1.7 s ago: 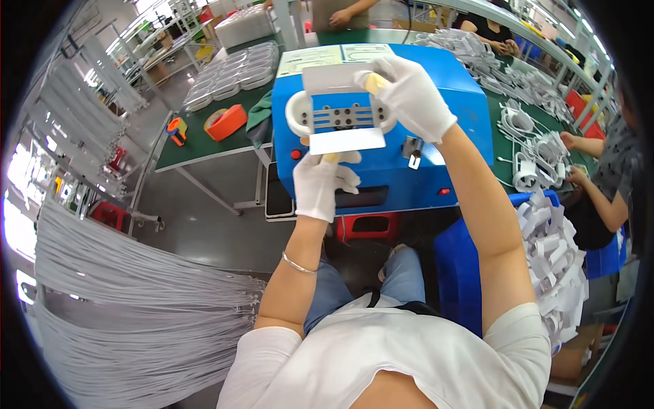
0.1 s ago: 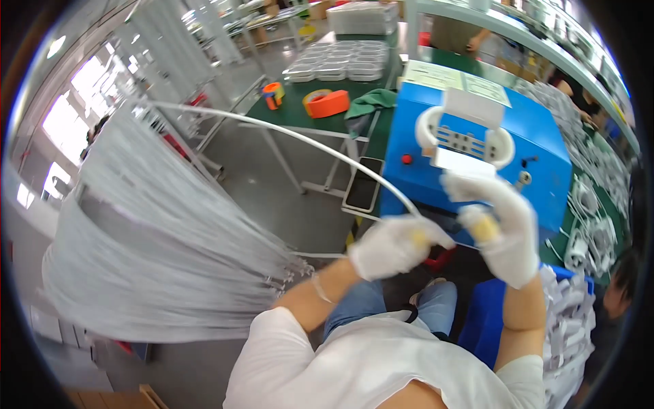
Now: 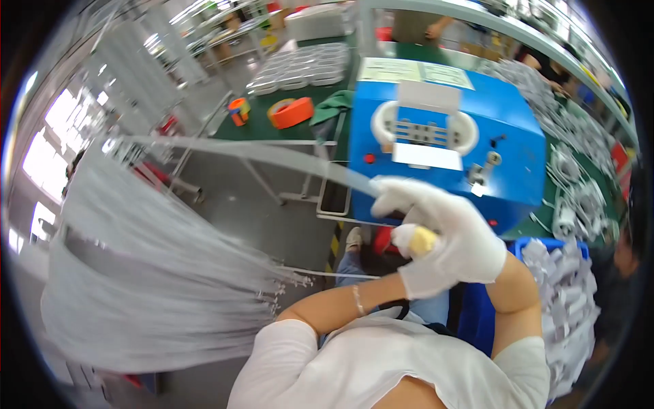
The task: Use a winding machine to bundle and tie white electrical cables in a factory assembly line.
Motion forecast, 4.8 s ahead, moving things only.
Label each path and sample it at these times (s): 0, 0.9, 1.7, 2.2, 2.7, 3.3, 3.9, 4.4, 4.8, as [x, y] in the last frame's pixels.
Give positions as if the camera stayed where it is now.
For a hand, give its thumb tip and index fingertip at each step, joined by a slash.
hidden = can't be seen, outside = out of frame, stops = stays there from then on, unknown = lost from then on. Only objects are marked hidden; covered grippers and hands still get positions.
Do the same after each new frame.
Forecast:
white electrical cable: [332, 172] [554, 233] [509, 179] [528, 150] [532, 158] [533, 169] [516, 160] [461, 158] [468, 128]
left hand: [457, 260]/[465, 259] [529, 208]/[530, 239] [368, 132]/[367, 134] [380, 140]/[372, 138] [359, 201]/[363, 201] [427, 299]/[432, 294] [417, 303]/[425, 300] [448, 271]/[464, 256] [445, 77]/[464, 81]
right hand: [402, 240]/[384, 190] [592, 237]/[597, 208] [533, 193]/[533, 195] [550, 154]/[549, 154] [548, 165]/[547, 168] [556, 185]/[555, 190] [550, 189]/[548, 192] [523, 168]/[521, 175] [477, 74]/[478, 69]

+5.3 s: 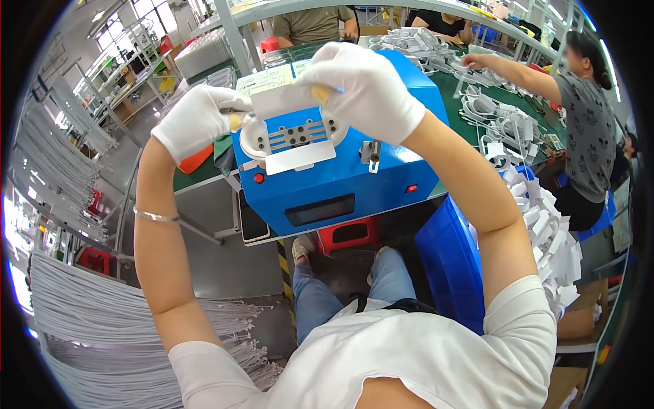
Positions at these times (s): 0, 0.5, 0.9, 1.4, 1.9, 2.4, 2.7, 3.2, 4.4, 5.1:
white paper cable sleeve: [299, 156] [301, 156] [302, 155] [305, 155] [302, 154] [300, 156] [284, 160] [440, 85] hidden hidden
white electrical cable: [296, 115] [294, 114] [291, 115] [289, 115] [291, 115] [291, 114] [285, 126] [455, 96] hidden hidden
white paper cable sleeve: hidden hidden hidden hidden hidden hidden hidden hidden [387, 252] [315, 168]
left hand: [245, 122]/[251, 111] [265, 121]/[266, 104] [273, 109]/[273, 91] [276, 118]/[271, 102] [263, 116]/[256, 100] [247, 187]/[245, 168] [278, 169]/[285, 141] [314, 246]/[297, 199] [391, 187]/[391, 164] [261, 127]/[255, 108]
right hand: [323, 90]/[304, 82] [324, 113]/[309, 98] [294, 100]/[287, 96] [306, 100]/[289, 96] [281, 103]/[286, 101] [306, 116]/[301, 103] [302, 113]/[294, 109] [459, 96]/[459, 97] [436, 225]/[414, 203] [363, 98]/[355, 79]

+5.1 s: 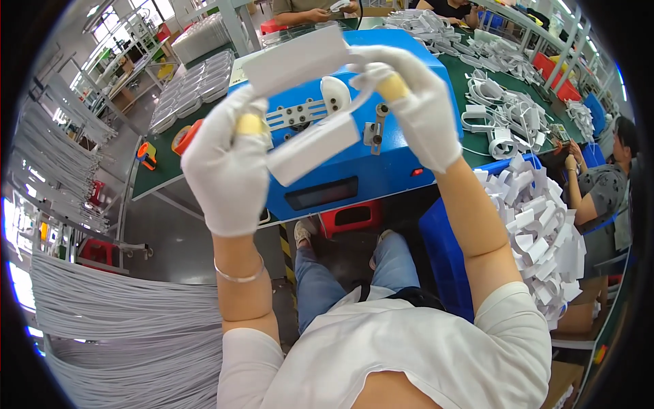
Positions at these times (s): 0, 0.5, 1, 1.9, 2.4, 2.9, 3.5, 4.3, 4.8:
white paper cable sleeve: [315, 149] [300, 141] stops
white electrical cable: hidden hidden hidden [82, 262] [274, 226] [415, 170] [406, 159] [429, 91] [428, 92]
left hand: [254, 107]/[247, 86] [238, 101]/[241, 94] [288, 142]/[298, 142] [102, 265]/[100, 260] [390, 251]/[389, 232] [202, 254]/[224, 264] [252, 160]/[262, 159] [253, 138]/[243, 138] [287, 211]/[288, 189]
right hand: [367, 74]/[358, 54] [341, 83]/[333, 76] [296, 72]/[299, 73] [308, 140]/[290, 119] [323, 226]/[308, 208] [488, 166]/[487, 155] [441, 164]/[443, 165] [449, 94]/[450, 97] [449, 93]/[449, 97]

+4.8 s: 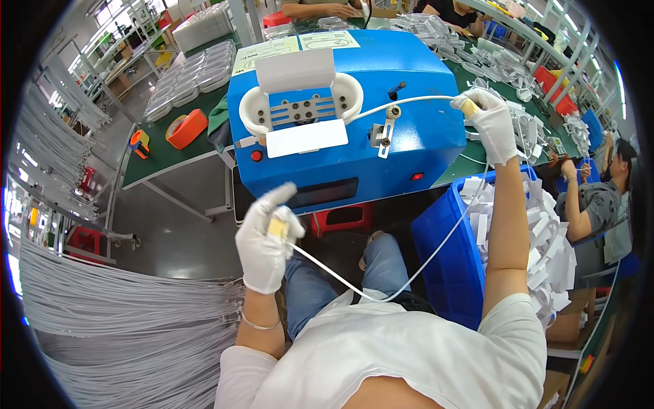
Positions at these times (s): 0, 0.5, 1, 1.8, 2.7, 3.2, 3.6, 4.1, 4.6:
white electrical cable: [439, 98] [446, 111] [432, 121] [348, 123] [294, 87] [310, 86] [309, 85] [299, 88] [301, 86]
left hand: [286, 212]/[288, 189] [386, 283]/[396, 269] [386, 298]/[398, 279] [365, 253]/[383, 233] [238, 85]/[247, 81] [275, 84]/[279, 75] [277, 84]/[277, 74] [279, 89]/[276, 64] [275, 85]/[269, 71]
right hand: [457, 100]/[456, 104] [483, 126]/[482, 134] [475, 148]/[474, 155] [431, 120]/[429, 124] [331, 74]/[313, 68] [314, 74]/[309, 70] [300, 54]/[299, 53] [320, 66]/[296, 64] [306, 75]/[294, 62]

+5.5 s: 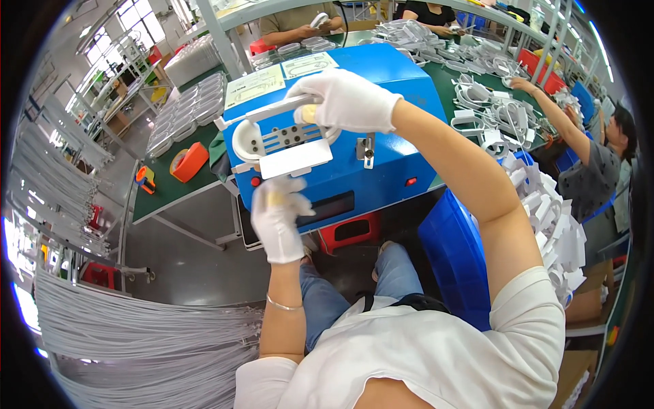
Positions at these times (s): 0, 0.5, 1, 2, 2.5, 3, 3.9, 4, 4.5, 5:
white paper cable sleeve: [295, 160] [355, 36] hidden hidden hidden hidden hidden hidden hidden hidden
white electrical cable: [281, 117] [408, 58] hidden hidden hidden hidden hidden hidden hidden hidden
white paper cable sleeve: hidden hidden hidden [407, 190] [294, 155] stops
white electrical cable: hidden hidden hidden hidden hidden hidden [93, 280] [83, 272] [205, 238] [402, 145]
left hand: [267, 183]/[272, 167] [326, 237]/[283, 158] [295, 239]/[287, 213] [351, 174]/[367, 153] [228, 133]/[225, 114] [245, 169]/[254, 164] [99, 268]/[90, 280] [97, 265]/[93, 269] [377, 236]/[376, 224] [190, 248]/[212, 236]
right hand: [297, 113]/[291, 100] [399, 56]/[395, 40] [472, 155]/[470, 150] [422, 135]/[403, 136] [336, 101]/[331, 90] [316, 90]/[311, 84] [355, 87]/[346, 64] [352, 93]/[341, 69] [246, 254]/[214, 217] [491, 161]/[467, 162]

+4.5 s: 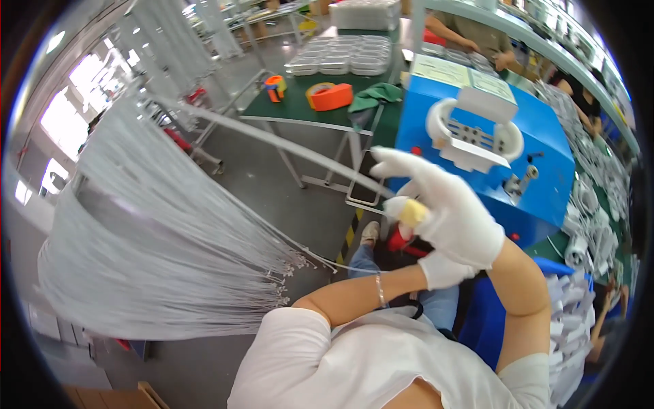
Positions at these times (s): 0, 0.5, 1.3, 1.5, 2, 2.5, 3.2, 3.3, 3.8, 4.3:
white electrical cable: [342, 170] [547, 203] [512, 210] [525, 201] [540, 193] [558, 165] [557, 182] [554, 181] [539, 174] [535, 173]
left hand: [471, 262]/[476, 252] [358, 169]/[383, 173] [429, 152]/[434, 159] [417, 130]/[416, 136] [428, 130]/[417, 131] [376, 136]/[371, 109] [439, 293]/[445, 292] [446, 304]/[450, 300] [422, 292]/[429, 285] [441, 293]/[450, 292]
right hand: [397, 207]/[385, 159] [578, 259]/[564, 248] [527, 233]/[528, 234] [538, 223]/[537, 224] [551, 203]/[551, 205] [563, 172]/[562, 173] [577, 210]/[573, 212] [575, 208]/[572, 212] [557, 192]/[556, 198] [561, 193]/[559, 201]

